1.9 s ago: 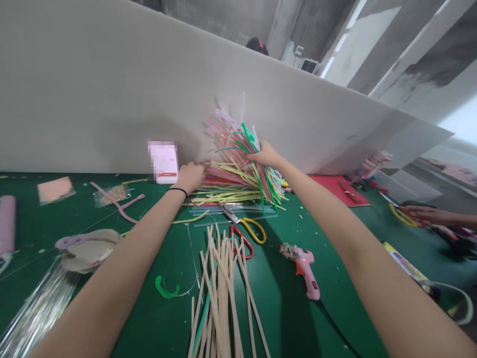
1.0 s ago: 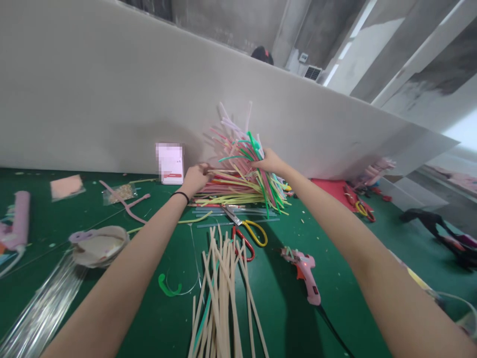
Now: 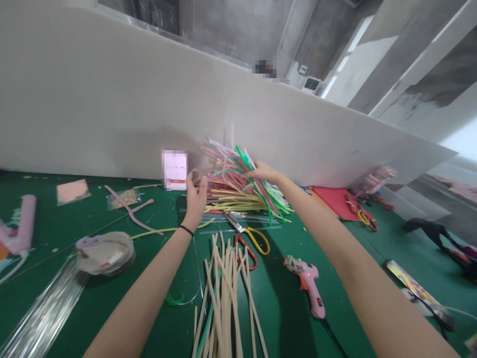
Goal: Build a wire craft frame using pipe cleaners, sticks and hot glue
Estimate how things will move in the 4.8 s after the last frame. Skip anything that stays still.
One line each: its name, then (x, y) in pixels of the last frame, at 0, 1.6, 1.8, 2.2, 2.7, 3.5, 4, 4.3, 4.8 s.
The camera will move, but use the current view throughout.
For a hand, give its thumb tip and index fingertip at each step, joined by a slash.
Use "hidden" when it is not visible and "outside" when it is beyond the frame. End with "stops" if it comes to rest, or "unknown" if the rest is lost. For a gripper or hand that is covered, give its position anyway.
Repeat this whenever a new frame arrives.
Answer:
pile of multicolored pipe cleaners: (242, 179) (231, 187) (232, 190) (235, 196) (242, 193) (234, 199) stops
single beige pipe cleaner: hidden (155, 307) (237, 307) stops
right hand: (241, 177)/(238, 169) (230, 183)/(225, 173) (226, 189)/(226, 172) (238, 204)/(232, 186) (247, 192)/(243, 185) (244, 222)/(240, 194) (246, 201)/(243, 190) (236, 208)/(234, 195) (238, 201)/(236, 182)

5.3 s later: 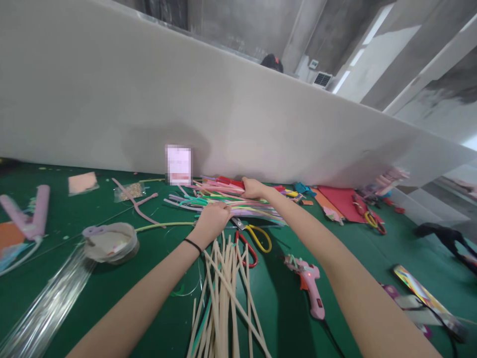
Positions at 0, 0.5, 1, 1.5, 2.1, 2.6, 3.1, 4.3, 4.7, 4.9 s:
pile of multicolored pipe cleaners: (233, 196) (232, 199) (238, 205) (235, 192) (231, 191) (234, 187) (242, 197) stops
bundle of beige pipe cleaners: (222, 298) (222, 298) (222, 298) (222, 298) (222, 298) (222, 298) (222, 298) (234, 315) (239, 319) (243, 317)
single teal pipe cleaner: (202, 320) (202, 320) (202, 320) (202, 320) (202, 320) (202, 320) (202, 320) (197, 288) (193, 288) (200, 296)
left hand: (233, 214)/(228, 213) (231, 215)/(229, 214) (226, 223)/(227, 228) (225, 216)/(230, 209) (229, 199)/(231, 198) (204, 195)/(210, 189) (190, 251)/(189, 250) (203, 344)/(203, 311) (197, 344)/(193, 324) outside/(201, 343)
right hand: (240, 199)/(240, 183) (240, 206)/(240, 199) (242, 213)/(239, 206) (239, 196)/(239, 181) (241, 182)/(239, 177) (246, 197)/(242, 186) (251, 237)/(254, 235) (223, 332)/(226, 307) (236, 321)/(233, 310) (242, 334)/(247, 306)

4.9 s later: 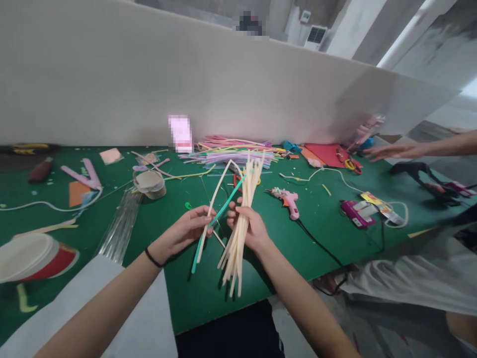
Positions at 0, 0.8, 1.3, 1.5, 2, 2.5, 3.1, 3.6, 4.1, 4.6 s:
bundle of beige pipe cleaners: (241, 221) (245, 223) (247, 220) (259, 214) (260, 228) stops
single teal pipe cleaner: (212, 222) (144, 285) (143, 287) (148, 286) (161, 293) (187, 177) (223, 159) hidden hidden hidden
bundle of lilac and teal pipe cleaners: hidden hidden hidden hidden hidden hidden (228, 157) (232, 143) (224, 158) (219, 162)
left hand: (214, 220)/(214, 218) (215, 228)/(220, 231) (219, 223)/(233, 230) (210, 212)/(228, 219) (209, 211)/(219, 210) (210, 212)/(218, 211) (223, 224)/(227, 226) stops
right hand: (236, 210)/(240, 202) (239, 205)/(238, 199) (245, 196)/(241, 200) (242, 202)/(248, 206) (190, 263)/(200, 266) (201, 202)/(210, 210) (237, 160)/(231, 153) (236, 149)/(237, 146) (231, 160)/(226, 154) (225, 165)/(222, 158)

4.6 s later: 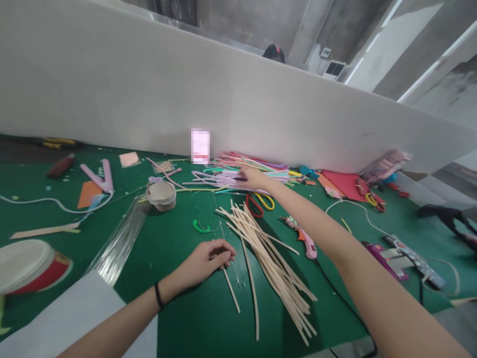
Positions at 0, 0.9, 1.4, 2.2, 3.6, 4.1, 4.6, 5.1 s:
pile of multicolored pipe cleaners: (250, 171) (295, 181) stops
bundle of lilac and teal pipe cleaners: (235, 180) (233, 161) (176, 179) (186, 192) (188, 188) (197, 187) (202, 187) (202, 187)
bundle of pale pink pipe cleaners: hidden hidden (257, 151) (264, 167) (256, 176) (254, 176) (255, 176) (259, 170)
left hand: (233, 255)/(235, 259) (212, 189)/(214, 177) (196, 207)/(184, 211) (201, 222)/(193, 224) (200, 215)/(203, 214) (207, 212)/(208, 217) (212, 208)/(211, 216) (216, 193)/(216, 208)
right hand: (240, 184)/(238, 177) (228, 143)/(230, 137) (194, 204)/(211, 169) (253, 179)/(248, 152) (224, 196)/(230, 188) (216, 200)/(229, 180) (227, 177)/(226, 177) (256, 159)/(243, 171)

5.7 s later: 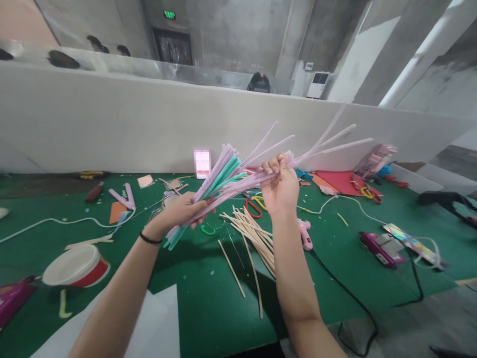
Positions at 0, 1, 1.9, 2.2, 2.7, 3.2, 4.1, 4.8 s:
bundle of lilac and teal pipe cleaners: (205, 194) (111, 188) (78, 166) (82, 165) (85, 167) (164, 193) (185, 201) (189, 207)
bundle of pale pink pipe cleaners: (272, 172) (321, 179) (200, 275) (208, 275) (203, 249) (195, 251) (197, 260) (200, 258)
left hand: (214, 203)/(213, 214) (123, 200)/(122, 214) (112, 187)/(117, 200) (115, 187)/(121, 200) (116, 187)/(123, 199) (185, 187)/(184, 193) (201, 216)/(190, 214) (201, 224)/(199, 218)
right hand: (281, 153)/(278, 163) (351, 159)/(362, 165) (193, 219)/(198, 212) (195, 213)/(203, 205) (205, 182)/(204, 187) (201, 173)/(201, 177) (243, 135)/(239, 137) (208, 213)/(207, 218)

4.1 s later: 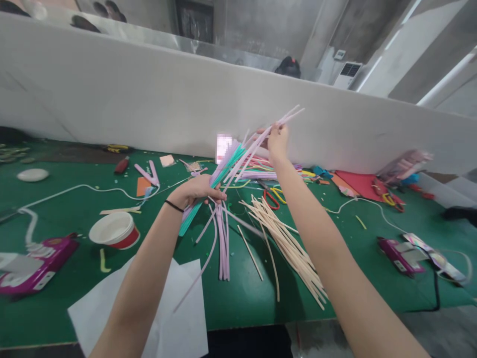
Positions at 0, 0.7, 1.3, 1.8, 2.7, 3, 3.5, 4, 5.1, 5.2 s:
bundle of lilac and teal pipe cleaners: (215, 182) (215, 189) (194, 175) (193, 173) (192, 174) (190, 172) (189, 172) (190, 172) (223, 164) (225, 162)
bundle of pale pink pipe cleaners: (223, 239) (225, 237) (222, 236) (225, 240) (212, 241) (212, 239) (209, 239) (211, 243) (219, 232) (219, 232)
small bunch of lilac and teal pipe cleaners: hidden hidden hidden hidden (271, 178) (271, 178) (271, 178) (271, 178) (282, 160) (288, 153)
left hand: (228, 199)/(218, 196) (226, 206)/(224, 200) (216, 177)/(208, 183) (215, 176)/(208, 184) (214, 176)/(208, 181) (212, 173)/(207, 179) (212, 173)/(206, 177) (213, 174)/(207, 178) (237, 160)/(232, 159) (240, 158)/(236, 157)
right hand: (277, 122)/(272, 123) (230, 197)/(228, 201) (218, 210)/(220, 200) (210, 212)/(221, 199) (222, 231)/(217, 221) (213, 215)/(216, 201) (185, 235)/(198, 233) (213, 226)/(215, 230) (280, 166)/(280, 164) (287, 161)/(285, 160)

